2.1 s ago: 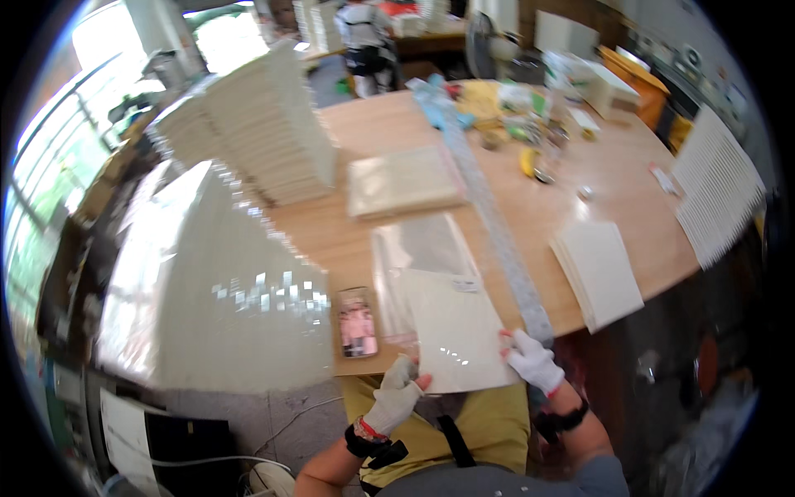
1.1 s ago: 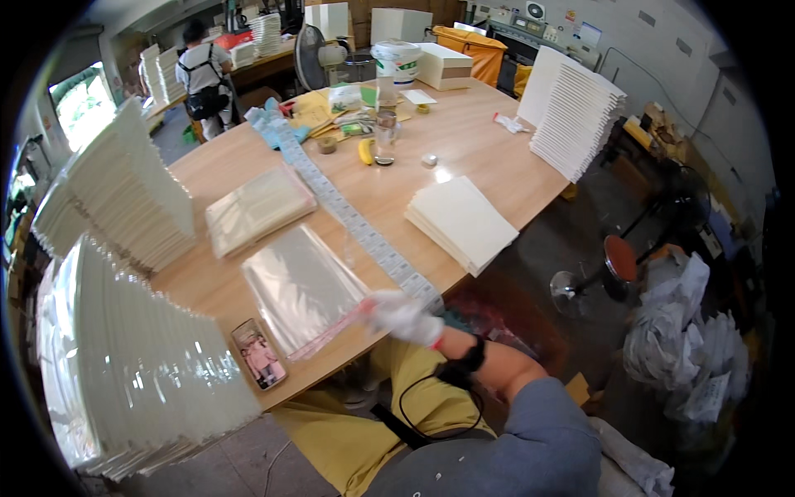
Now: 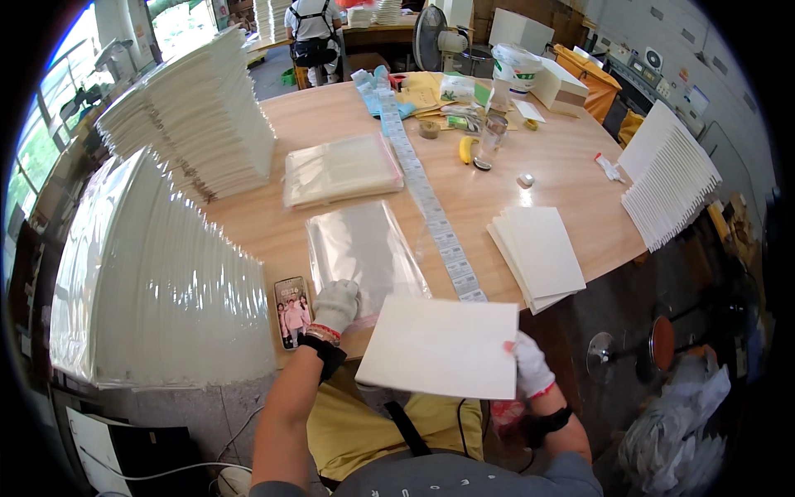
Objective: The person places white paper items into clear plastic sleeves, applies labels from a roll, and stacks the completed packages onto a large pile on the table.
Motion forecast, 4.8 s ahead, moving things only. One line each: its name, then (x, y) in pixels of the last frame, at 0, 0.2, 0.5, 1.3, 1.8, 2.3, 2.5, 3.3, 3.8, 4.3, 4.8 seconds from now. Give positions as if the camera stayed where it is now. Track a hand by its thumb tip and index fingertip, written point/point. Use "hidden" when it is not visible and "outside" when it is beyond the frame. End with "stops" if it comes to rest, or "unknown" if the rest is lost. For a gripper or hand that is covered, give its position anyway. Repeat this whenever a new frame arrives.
white paper item: (441, 345) (434, 322) (431, 313) (405, 297) (405, 297) (408, 302) (405, 300) (405, 314) stops
clear plastic sleeve: (364, 255) (360, 250) (354, 256) (405, 301) (405, 304) (409, 308) (406, 306) (405, 314) stops
long strip of labels: (425, 199) (425, 199) (425, 199) (425, 199) (425, 199) (425, 199) (425, 199) (447, 221) (442, 216) (432, 206) (432, 206)
small white printed label: hidden hidden hidden hidden hidden hidden hidden hidden (489, 327) (418, 273) (409, 275)
left hand: (352, 297)/(352, 293) (345, 294)/(339, 288) (356, 295)/(359, 298) (419, 371)/(423, 366) (371, 377)/(382, 375) (361, 379)/(361, 369) (363, 369)/(365, 363) (356, 373)/(354, 368) (474, 322)/(465, 336) (399, 365)/(391, 349) (389, 375)/(387, 364)
right hand: (509, 344)/(495, 333) (489, 342)/(484, 338) (478, 347)/(476, 341) (433, 350)/(427, 350) (385, 380)/(386, 375) (546, 372)/(546, 368) (474, 353)/(475, 346) (490, 337)/(496, 334) (502, 339)/(502, 333) (434, 267)/(430, 267) (446, 284)/(455, 272)

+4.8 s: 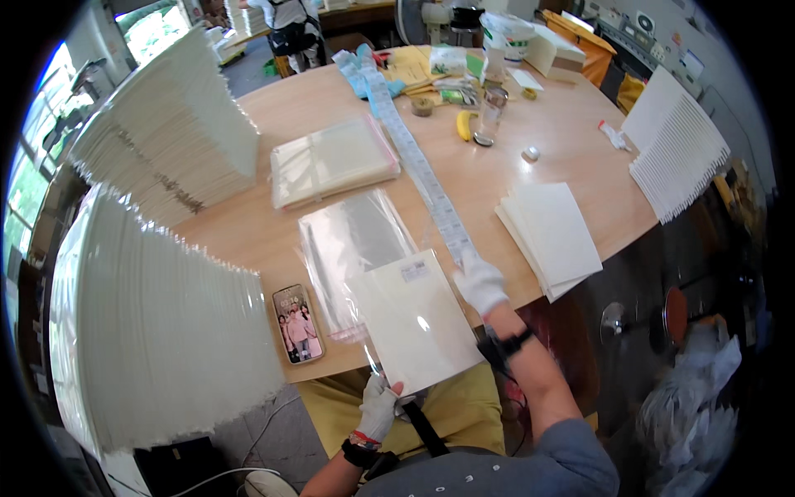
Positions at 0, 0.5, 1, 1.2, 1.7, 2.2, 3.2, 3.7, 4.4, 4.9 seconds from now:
white paper item: (415, 321) (137, 291) (65, 312) stops
white paper item: (556, 232) (556, 232) (556, 232) (556, 232) (560, 230) (573, 219) (449, 326) (422, 344) (401, 295) (407, 297)
clear plastic sleeve: (415, 321) (137, 291) (65, 312) stops
clear plastic sleeve: hidden hidden (375, 266) (375, 266) (375, 266) (368, 257) (362, 266) (382, 287) (402, 304) (409, 304)
small white printed label: (414, 271) (105, 101) hidden hidden hidden hidden hidden hidden hidden hidden
left hand: (402, 381)/(399, 368) (150, 480)/(100, 439) unknown
right hand: (455, 276)/(463, 262) (286, 329)/(256, 274) (144, 353)/(138, 347) (449, 312)/(449, 307) (553, 281)/(569, 269) (591, 257)/(587, 260) (491, 366)/(485, 368) (447, 391)/(438, 387) (397, 388)/(399, 384) (580, 350)/(580, 349)

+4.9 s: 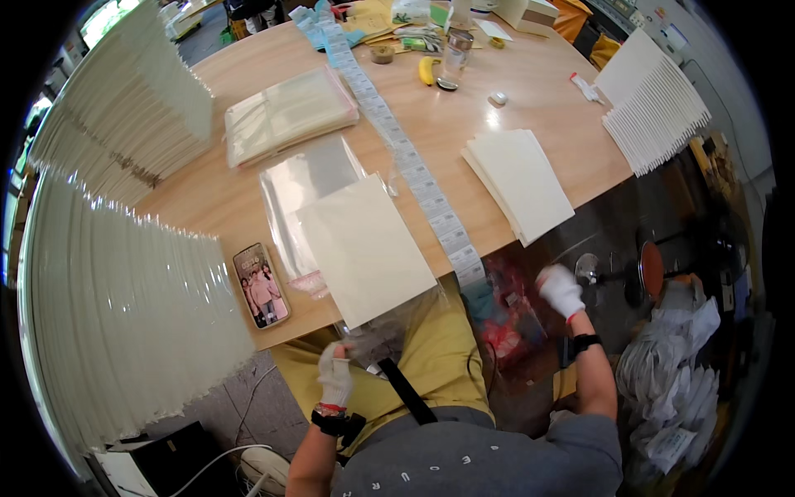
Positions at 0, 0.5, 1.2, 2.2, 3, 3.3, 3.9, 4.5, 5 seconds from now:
white paper item: (368, 248) (362, 250) (370, 268) (370, 268) (363, 268) hidden (26, 315) stops
clear plastic sleeve: (370, 256) (363, 257) (370, 268) (370, 268) (363, 268) hidden (26, 315) stops
long strip of labels: (409, 159) (409, 159) (403, 151) (382, 142) stops
small white printed label: hidden hidden hidden (378, 217) (142, 164) hidden hidden hidden hidden
left hand: (344, 353)/(344, 343) (351, 342)/(351, 338) (333, 337)/(326, 329) (391, 328)/(382, 313) (339, 338)/(327, 310) unknown
right hand: (556, 295)/(555, 294) (438, 299)/(434, 295) (476, 273)/(484, 266) (397, 206)/(392, 205) (429, 282)/(421, 260) (81, 301)/(63, 258) (372, 280)/(357, 272) (554, 224)/(544, 222) (559, 225)/(553, 211)

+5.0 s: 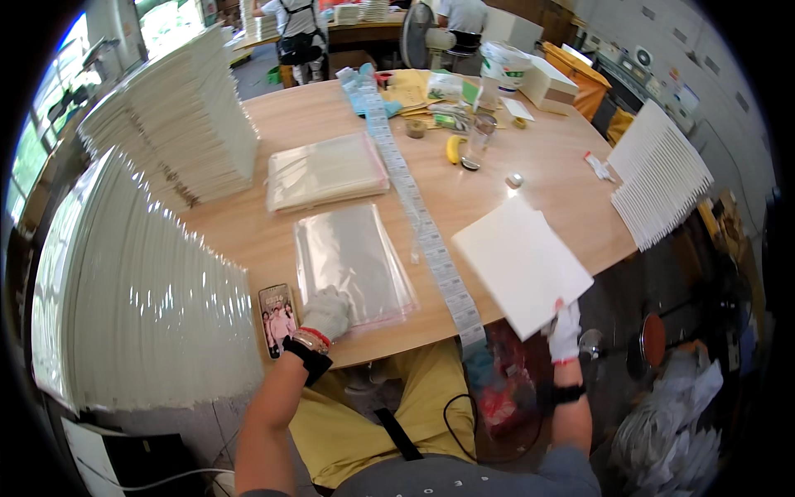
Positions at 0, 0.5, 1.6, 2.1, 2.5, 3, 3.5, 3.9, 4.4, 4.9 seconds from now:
white paper item: (522, 265) (419, 339) (389, 297) (385, 300) (386, 305) (390, 301) (387, 320) stops
clear plastic sleeve: (352, 265) (349, 262) (389, 301) (386, 307) (388, 311) (391, 308) (387, 320) stops
long strip of labels: (414, 209) (414, 209) (414, 209) (414, 209) (414, 209) (414, 209) (414, 209) (428, 219) (418, 220) (405, 191)
small white printed label: hidden hidden hidden hidden hidden hidden hidden hidden (476, 329) (393, 280)
left hand: (342, 308)/(340, 304) (329, 295)/(324, 283) (405, 373)/(405, 371) (364, 381)/(375, 380) (354, 387)/(366, 393) (361, 381)/(361, 378) (341, 377)/(347, 378) (411, 363)/(410, 358) (463, 329)/(458, 342) (342, 390)/(336, 380)
right hand: (561, 299)/(557, 287) (474, 364)/(467, 361) (421, 346)/(416, 346) (375, 384)/(376, 379) (578, 317)/(573, 316) (444, 358)/(445, 353) (442, 350)/(446, 353) (477, 330)/(481, 328) (501, 353)/(502, 349) (405, 269)/(404, 270)

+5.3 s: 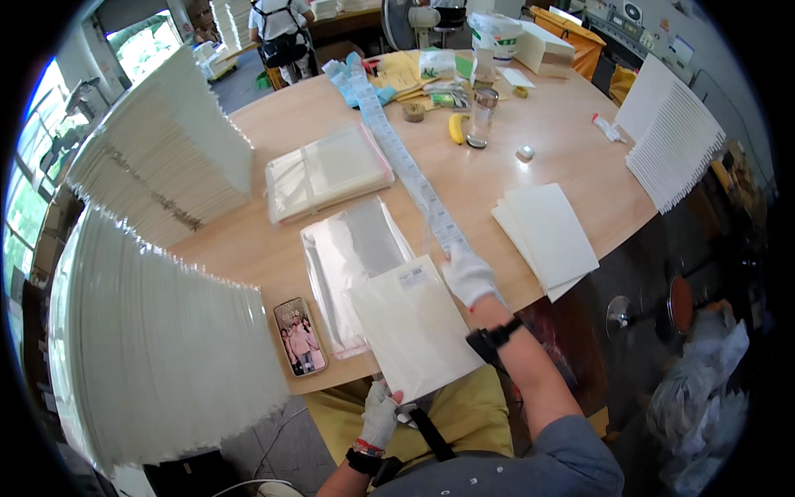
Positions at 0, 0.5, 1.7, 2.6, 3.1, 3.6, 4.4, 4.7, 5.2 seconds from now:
white paper item: (415, 327) (241, 337) (63, 332) stops
white paper item: (550, 235) (550, 235) (555, 234) (511, 284) (439, 335) (440, 335) (397, 296) stops
clear plastic sleeve: (415, 327) (241, 337) (63, 332) stops
clear plastic sleeve: hidden hidden (371, 279) (361, 275) (352, 271) (367, 272) (398, 300) (398, 303) (397, 308)
small white printed label: (412, 277) (237, 162) hidden hidden hidden hidden hidden hidden hidden
left hand: (399, 391)/(398, 377) outside/(221, 469) (341, 424)/(338, 411) (360, 305)/(357, 303) (350, 311)/(352, 313) (407, 320)/(405, 308) (428, 371)/(430, 369) (429, 382)/(423, 371) (385, 386)/(399, 382)
right hand: (444, 261)/(455, 256) (395, 355)/(374, 319) (549, 284)/(561, 264) (560, 321)/(554, 299) (489, 361)/(487, 366) (484, 368)/(482, 374) (429, 352)/(420, 352) (434, 358)/(423, 356) (399, 389)/(402, 385)

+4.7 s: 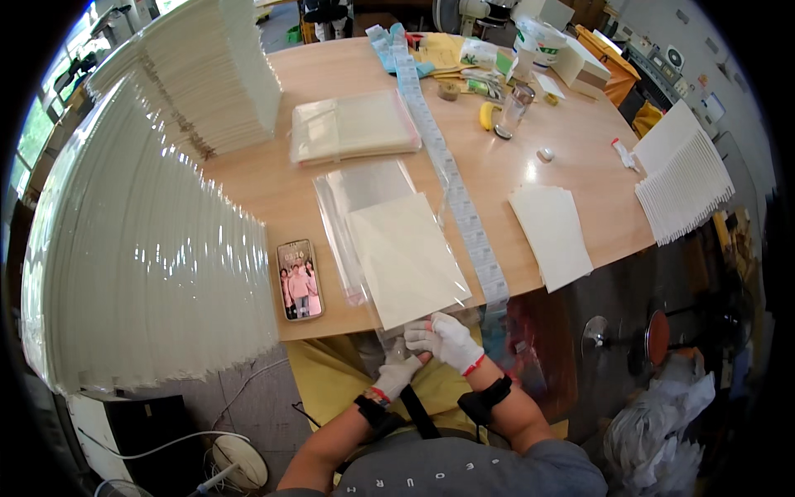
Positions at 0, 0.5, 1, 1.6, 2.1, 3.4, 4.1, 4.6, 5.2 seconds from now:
white paper item: (406, 258) (405, 263) (404, 269) (403, 284) (404, 296) (404, 296) (408, 293) (33, 195) (61, 206)
clear plastic sleeve: (407, 265) (406, 270) (406, 276) (403, 284) (404, 296) (404, 296) (408, 293) (33, 195) (61, 206)
long strip of labels: (448, 176) (448, 176) (448, 176) (448, 176) (475, 199) (457, 163) stops
left hand: (420, 351)/(414, 340) (376, 348)/(389, 347) (360, 357)/(362, 350) (364, 351)/(359, 349) (358, 352)/(353, 350) (385, 346)/(374, 327) (382, 344)/(377, 326) unknown
right hand: (433, 326)/(423, 322) (393, 351)/(396, 348) (562, 336)/(561, 336) (461, 326)/(464, 325) (495, 315)/(501, 312) (440, 237)/(437, 238) (462, 311)/(466, 292) (60, 223)/(65, 192) (532, 286)/(528, 282)

